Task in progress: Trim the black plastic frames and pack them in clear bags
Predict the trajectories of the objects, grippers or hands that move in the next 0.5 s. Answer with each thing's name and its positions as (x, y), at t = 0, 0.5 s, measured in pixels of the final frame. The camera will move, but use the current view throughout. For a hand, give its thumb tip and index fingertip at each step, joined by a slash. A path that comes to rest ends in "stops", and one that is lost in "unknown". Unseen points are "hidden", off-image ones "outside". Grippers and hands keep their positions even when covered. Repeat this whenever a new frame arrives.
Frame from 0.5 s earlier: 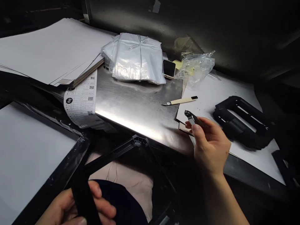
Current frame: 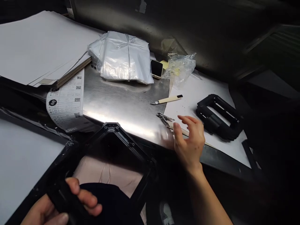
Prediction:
right hand: (170, 127)/(170, 120) (137, 159)/(137, 164)

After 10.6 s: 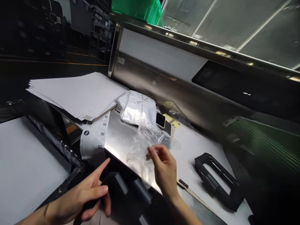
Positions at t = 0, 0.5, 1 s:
black plastic frame: (112, 195) outside outside
clear plastic bag: (146, 147) (120, 190) outside
left hand: (108, 178)/(108, 160) (90, 219)/(88, 216) outside
right hand: (149, 144)/(148, 150) outside outside

